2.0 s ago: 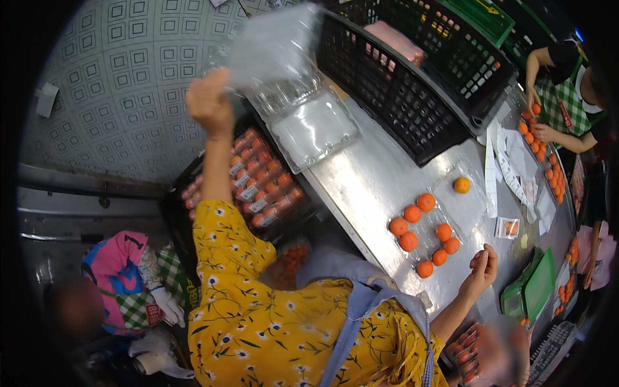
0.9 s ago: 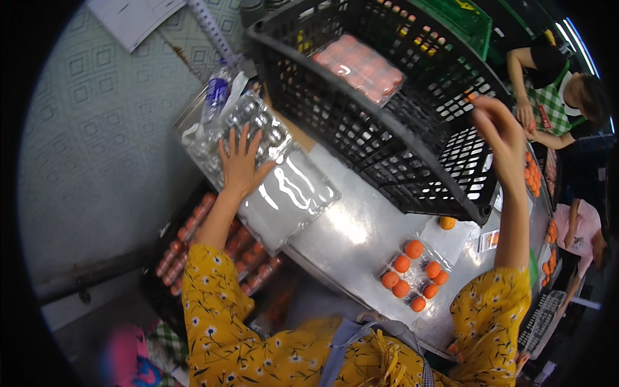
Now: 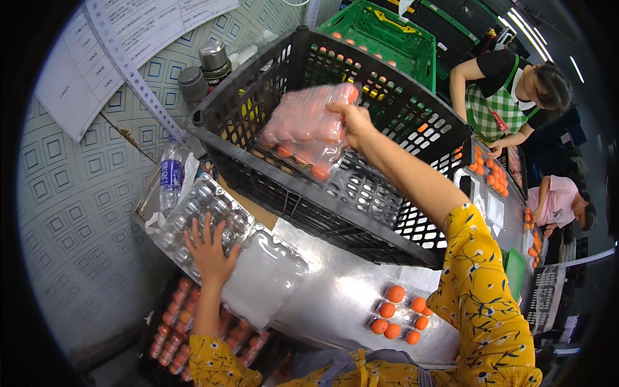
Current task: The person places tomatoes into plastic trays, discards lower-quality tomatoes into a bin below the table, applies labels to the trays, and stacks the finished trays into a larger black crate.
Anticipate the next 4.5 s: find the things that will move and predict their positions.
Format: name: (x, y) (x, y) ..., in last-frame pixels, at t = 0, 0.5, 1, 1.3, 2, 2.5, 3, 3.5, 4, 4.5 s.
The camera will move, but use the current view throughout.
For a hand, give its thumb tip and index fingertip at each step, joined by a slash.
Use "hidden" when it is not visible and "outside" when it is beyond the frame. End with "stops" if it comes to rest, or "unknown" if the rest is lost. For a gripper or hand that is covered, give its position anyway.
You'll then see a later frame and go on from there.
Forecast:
empty clear plastic clamshell tray: (235, 250) (242, 260) (263, 270) stops
clear clamshell tray of orange fruit: (308, 116) (497, 223) (457, 332) (450, 330) (445, 322) (451, 323) (451, 322) (454, 326) (458, 327) (437, 321)
left hand: (234, 246)/(222, 225) (239, 242)/(227, 225) (436, 323)/(433, 314) (433, 329)/(432, 317) (434, 333)/(428, 325) (429, 331)/(425, 328) (428, 330)/(425, 329) (425, 332)/(423, 331) (428, 350)/(421, 353) (431, 353)/(428, 353)
right hand: (329, 106)/(332, 109) (537, 206)/(526, 193) (465, 342)/(460, 334) (457, 337)/(449, 329) (454, 329)/(444, 324) (439, 339)/(449, 330) (435, 335)/(443, 324) (446, 329)/(454, 320) (484, 281)/(481, 275) (459, 259)/(455, 256)

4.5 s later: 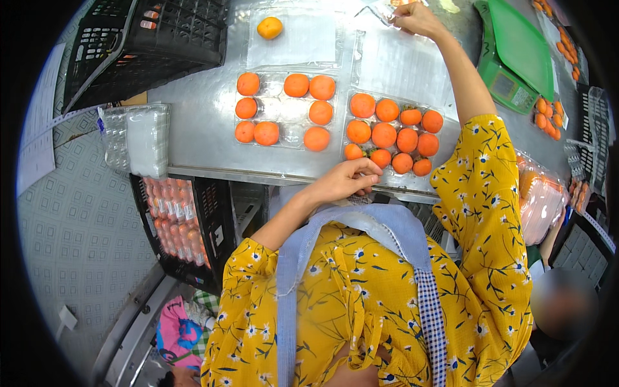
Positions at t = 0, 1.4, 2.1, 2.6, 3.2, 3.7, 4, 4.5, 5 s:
round orange fruit: (353, 152) (345, 154) (374, 66) (372, 67) stops
round orange fruit: (410, 116) (410, 116) (410, 116) (410, 116) (404, 118) (391, 142) (367, 146) (345, 153) (318, 158)
left hand: (376, 177)/(379, 177) (339, 144)/(360, 142) (377, 76)/(380, 54) (371, 78)/(374, 58) (344, 136)/(350, 128) (378, 158)/(378, 121) (371, 153)/(372, 117) (331, 126)/(363, 128) (322, 145)/(338, 130)
right hand: (398, 22)/(395, 21) (414, 52)/(417, 35) (407, 59)/(409, 42) (415, 120)/(418, 107) (400, 119)/(412, 104) (403, 123)/(393, 122) (401, 124)/(385, 128) (378, 133)/(371, 131) (343, 161)/(340, 130)

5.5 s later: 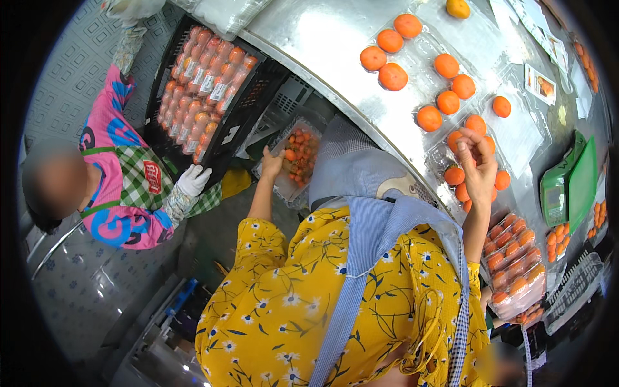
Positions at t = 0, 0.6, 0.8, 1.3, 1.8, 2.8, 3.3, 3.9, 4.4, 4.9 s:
round orange fruit: (477, 206) (477, 206) (476, 207) (479, 212) (452, 160) (445, 140) (448, 153) (449, 150) (449, 143) (422, 102)
left hand: (283, 151)/(273, 146) (412, 102)/(417, 86) (440, 133)/(447, 128) (431, 144)/(437, 136) (443, 136)/(459, 152) (435, 111)/(457, 126) (441, 124)/(447, 137) (438, 122)/(452, 144) (442, 136)/(447, 134) (358, 55)/(365, 55)
right hand: (459, 144)/(461, 132) (479, 207)/(486, 207) (465, 208)/(481, 209) (469, 211)/(482, 210) (463, 178)/(488, 165) (465, 171)/(473, 163) (440, 170)/(463, 141) (443, 168)/(466, 142) (433, 157)/(456, 131) (417, 115)/(433, 98)

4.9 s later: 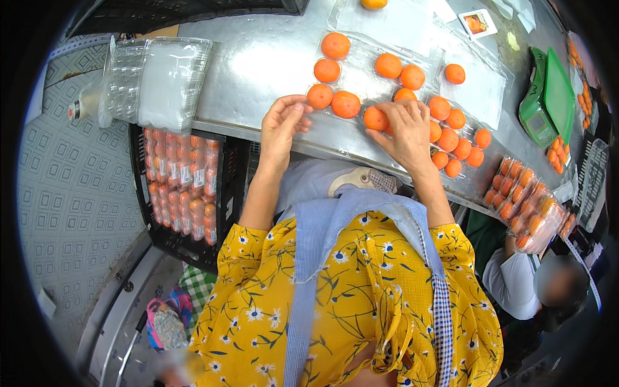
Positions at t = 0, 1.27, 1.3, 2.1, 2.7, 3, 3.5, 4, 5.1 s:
round orange fruit: (453, 167) (451, 170) (452, 169) (408, 137) (369, 112) (376, 114) (369, 59) (364, 58) (364, 59)
left hand: (300, 104)/(307, 98) (308, 96)/(312, 91) (307, 96)/(312, 91) (400, 137)/(405, 122) (355, 93)/(383, 100) (364, 99)/(383, 100) (318, 88)/(327, 82) (318, 91)/(327, 87) (324, 96)/(331, 92)
right hand: (377, 129)/(384, 107) (443, 175)/(461, 165) (443, 174)/(461, 165) (402, 155)/(432, 123) (394, 133)/(407, 109) (373, 127)/(388, 101) (370, 71)/(379, 50) (367, 65)/(368, 49) (486, 139)/(495, 143)

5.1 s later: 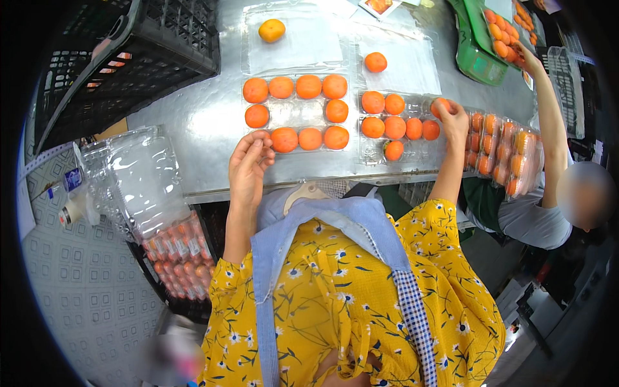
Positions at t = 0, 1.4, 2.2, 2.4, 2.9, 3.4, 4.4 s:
empty clear plastic clamshell tray: (137, 182) (137, 182) (137, 182) (137, 182) (131, 180) (129, 168) (131, 173)
round orange fruit: (441, 107) (266, 145) (282, 148) (286, 142) (285, 146) (291, 143) (267, 175)
left hand: (258, 141)/(263, 134) (259, 128)/(290, 114) (250, 146)/(235, 130) (153, 203)/(140, 220) (120, 213)/(118, 215) (124, 199)/(121, 206) (280, 142)/(295, 131)
right hand: (435, 104)/(446, 103) (323, 123)/(315, 122) (304, 149)/(300, 117) (309, 141)/(305, 111) (305, 143)/(304, 115) (309, 141)/(309, 113) (295, 169)/(277, 140)

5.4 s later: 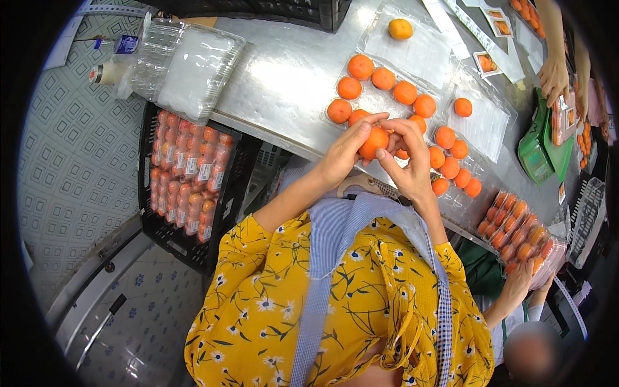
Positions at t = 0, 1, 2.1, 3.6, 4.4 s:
round orange fruit: (373, 142) (361, 132) (371, 132) (353, 132) (325, 148)
left hand: (364, 123)/(386, 120) (346, 103)/(378, 118) (360, 116)/(389, 124) (340, 109)/(370, 111) (307, 136)/(327, 122)
right hand: (377, 153)/(384, 125) (399, 131)/(396, 121) (383, 121)/(379, 118) (399, 121)/(393, 118) (364, 145)/(364, 131)

